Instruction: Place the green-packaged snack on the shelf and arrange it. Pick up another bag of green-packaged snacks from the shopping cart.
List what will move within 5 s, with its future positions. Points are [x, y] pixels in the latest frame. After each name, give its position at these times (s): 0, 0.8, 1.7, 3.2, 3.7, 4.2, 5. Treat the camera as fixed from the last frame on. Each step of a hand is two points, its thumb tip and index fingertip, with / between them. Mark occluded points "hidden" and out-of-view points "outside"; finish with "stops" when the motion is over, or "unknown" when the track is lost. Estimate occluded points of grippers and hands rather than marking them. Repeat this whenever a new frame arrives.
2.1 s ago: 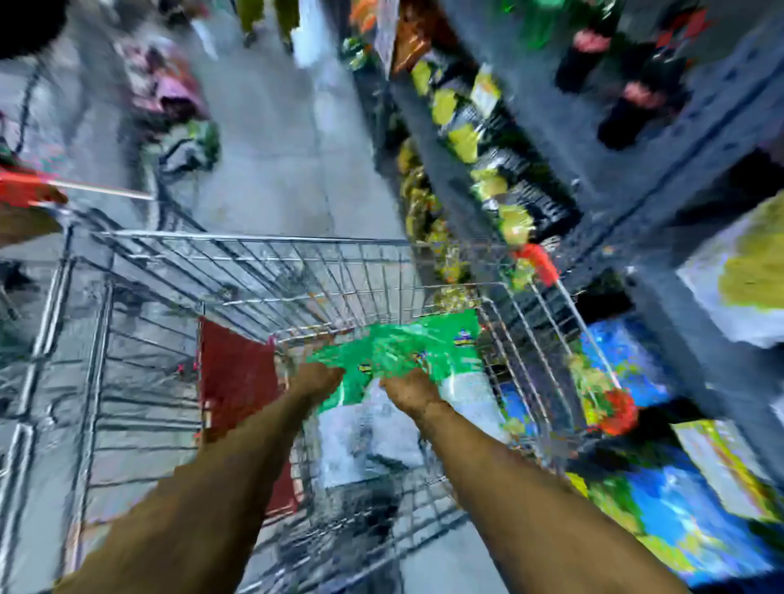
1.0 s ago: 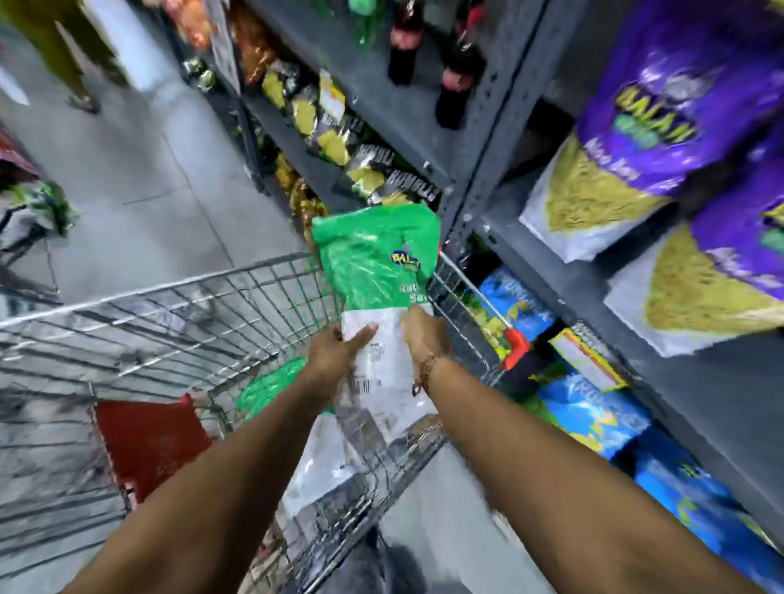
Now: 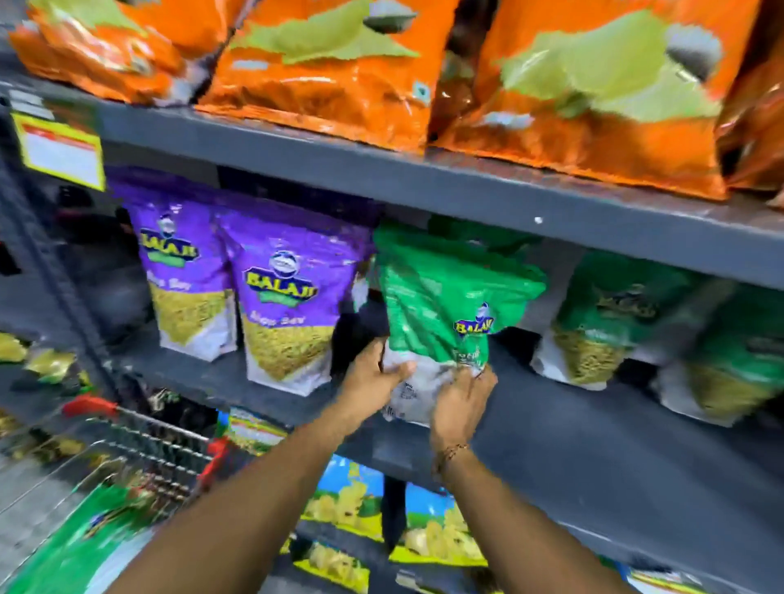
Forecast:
green Balaji Ratlami Sev bag: [441, 325] [464, 326] [462, 326] hidden hidden [456, 329] [456, 329]
green Balaji Ratlami Sev bag: hidden hidden hidden outside outside [66, 447] [574, 372]
left hand: [422, 364]/[414, 343] [405, 323]/[409, 342] [420, 337]/[423, 330] outside outside outside [582, 432]/[586, 406]
right hand: [462, 372]/[457, 360] [503, 353]/[498, 356] [499, 362]/[484, 361] outside outside [24, 494]/[28, 489] [645, 440]/[640, 418]

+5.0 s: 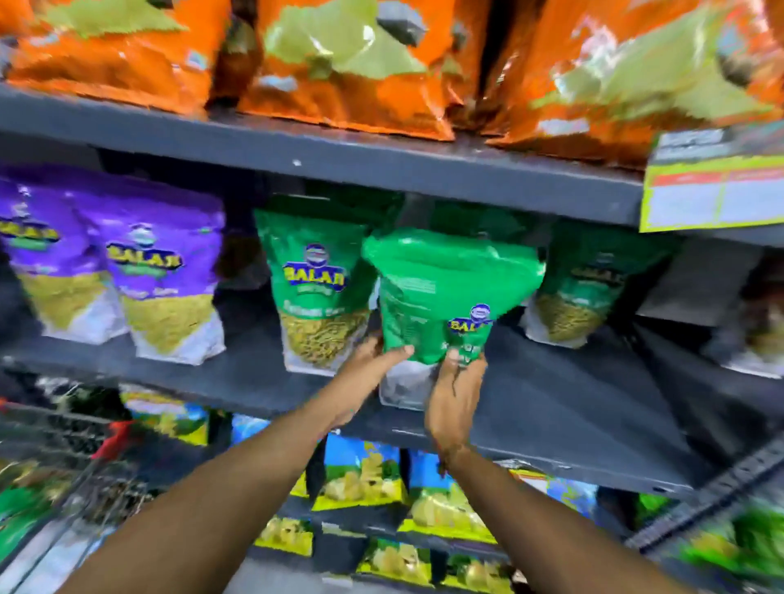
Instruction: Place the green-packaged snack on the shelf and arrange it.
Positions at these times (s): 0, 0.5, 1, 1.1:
green Balaji Ratlami Sev bag: [441, 316] [458, 303] [460, 317] [461, 316]
left hand: [410, 353]/[415, 332] [407, 280]/[443, 288] [408, 292]/[431, 311] [426, 286]/[455, 302]
right hand: [452, 350]/[464, 338] [484, 328]/[497, 346] [510, 325]/[506, 336] [454, 333]/[497, 344]

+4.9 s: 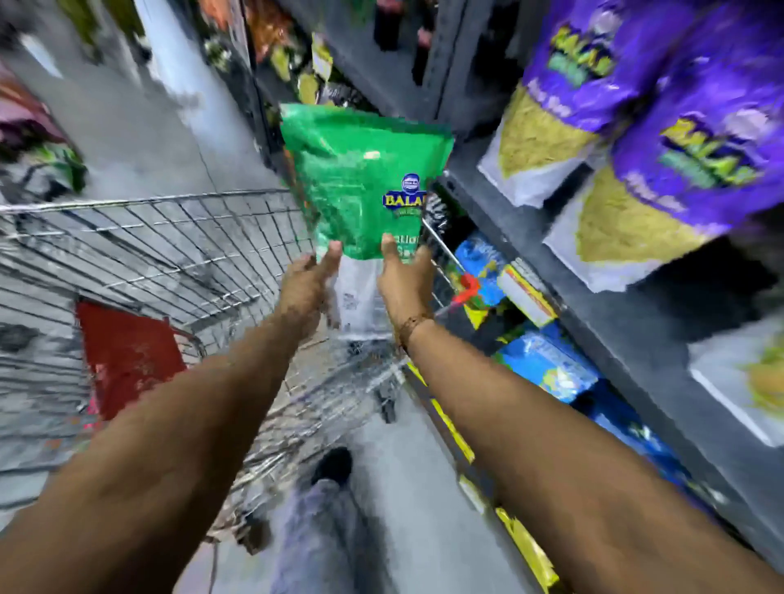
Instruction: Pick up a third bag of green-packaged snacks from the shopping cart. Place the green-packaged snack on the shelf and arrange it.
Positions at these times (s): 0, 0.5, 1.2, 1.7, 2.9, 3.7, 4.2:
green Balaji Ratlami Sev bag: [364, 220] [752, 445] outside outside outside outside outside
left hand: [343, 245]/[339, 267] [716, 491]/[653, 459] outside outside outside outside outside
right hand: [388, 237]/[399, 247] outside/[757, 458] outside outside outside outside outside

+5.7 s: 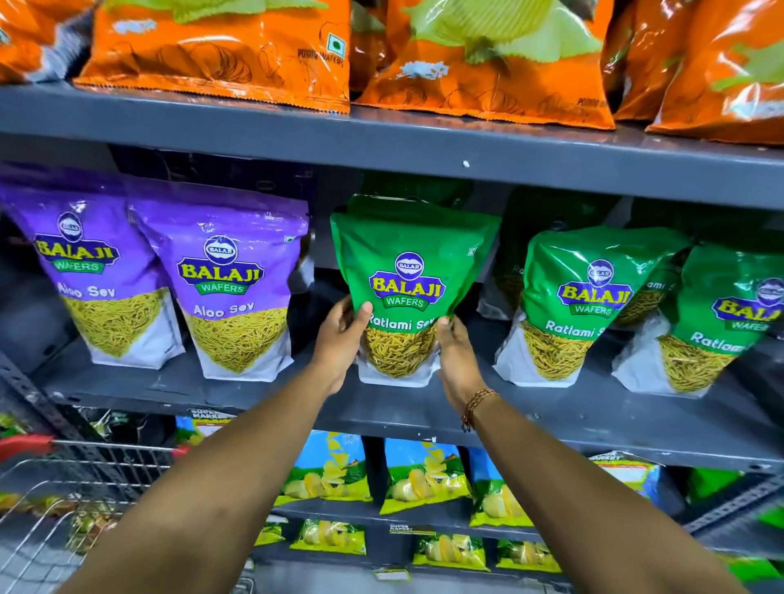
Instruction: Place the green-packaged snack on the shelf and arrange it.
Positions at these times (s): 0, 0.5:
left hand: [369, 302]/[368, 298] [504, 326]/[522, 326]
right hand: [439, 319]/[438, 312] [633, 335]/[606, 347]

